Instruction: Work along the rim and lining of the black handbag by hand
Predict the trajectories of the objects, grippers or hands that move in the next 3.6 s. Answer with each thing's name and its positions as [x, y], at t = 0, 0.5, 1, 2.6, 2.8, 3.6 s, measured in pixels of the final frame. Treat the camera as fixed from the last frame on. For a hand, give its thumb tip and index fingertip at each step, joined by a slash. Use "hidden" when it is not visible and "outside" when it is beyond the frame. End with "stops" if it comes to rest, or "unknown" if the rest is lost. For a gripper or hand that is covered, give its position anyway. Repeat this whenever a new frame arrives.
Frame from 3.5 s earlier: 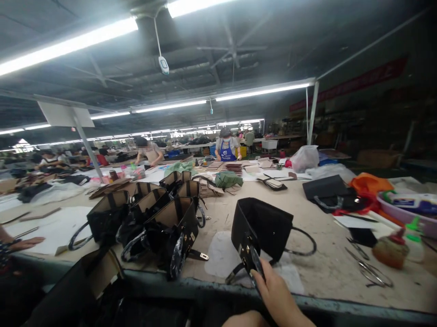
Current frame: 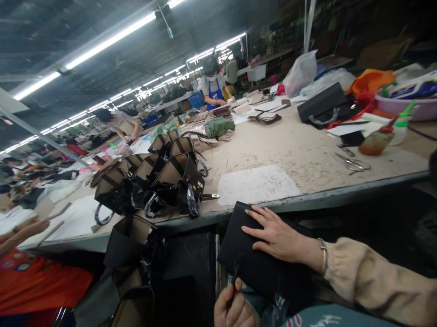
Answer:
black handbag with gold clasp: [259, 254] [264, 240] [263, 237] [267, 202] [268, 208] [272, 227]
left hand: [235, 285]/[240, 288] [236, 273]/[244, 278] [230, 279]/[233, 275] unknown
right hand: [254, 243]/[242, 227] [255, 245]/[241, 228] [275, 203]/[268, 202] [290, 226]/[275, 195] [302, 259]/[281, 225] [301, 251]/[290, 244]

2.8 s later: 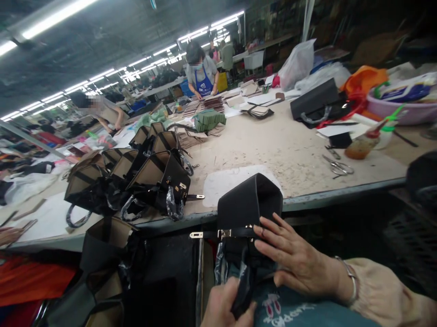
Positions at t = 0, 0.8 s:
black handbag with gold clasp: [249, 218] [253, 234]
left hand: [251, 308]/[249, 300] [227, 266]/[218, 255]
right hand: [275, 279]/[257, 244] [278, 259]/[269, 251]

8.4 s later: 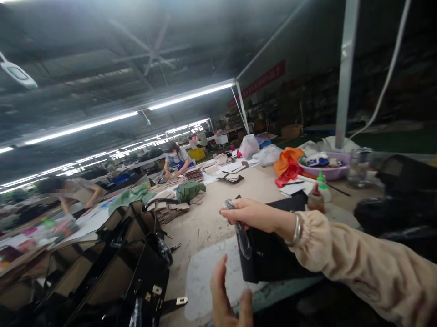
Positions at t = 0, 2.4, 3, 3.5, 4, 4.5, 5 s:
black handbag with gold clasp: [273, 241] [243, 233] [239, 265] [243, 270] [243, 273] [239, 268] [237, 268]
left hand: [250, 286]/[232, 256] [169, 302]/[178, 279] [215, 295]/[206, 273] [212, 275]/[201, 262] [211, 277]/[207, 268] [212, 278]/[208, 268] [208, 276]/[208, 266]

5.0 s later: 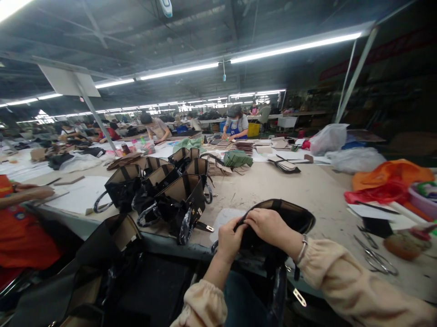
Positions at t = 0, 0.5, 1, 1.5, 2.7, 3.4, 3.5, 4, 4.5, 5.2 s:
left hand: [245, 224]/[246, 218] [243, 223]/[246, 221] [243, 221]/[241, 224] [244, 221]/[241, 226] [243, 221]/[240, 225] [244, 221]/[240, 226] [244, 222]/[240, 226] [248, 218]/[248, 214] [245, 211]/[246, 213] [247, 213]/[247, 216]
right hand: [247, 219]/[249, 222] [247, 219]/[252, 223] [255, 223]/[256, 222] [258, 213]/[260, 215] [258, 211]/[261, 213] [258, 210]/[262, 212] [258, 211]/[262, 211] [258, 209]/[260, 210] [269, 207]/[267, 199] [269, 206]/[267, 203]

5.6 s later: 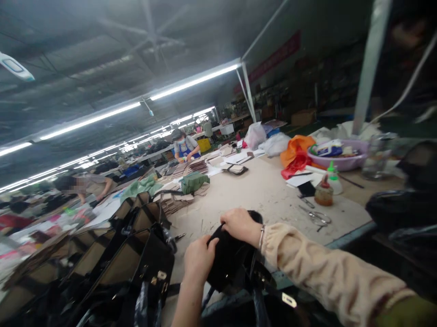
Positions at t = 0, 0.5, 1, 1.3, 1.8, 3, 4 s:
black handbag with gold clasp: [236, 256] [232, 251] [233, 257] [233, 255] [234, 254] [235, 242] [240, 255]
left hand: [212, 239]/[212, 242] [212, 233]/[214, 238] [211, 233]/[212, 239] [213, 234]/[212, 240] [214, 234]/[213, 240] [217, 226]/[219, 230] [224, 224]/[223, 228]
right hand: [222, 228]/[223, 225] [219, 228]/[222, 225] [230, 225]/[230, 222] [231, 221]/[229, 216] [230, 218]/[229, 215] [229, 217]/[231, 218] [237, 215]/[235, 211]

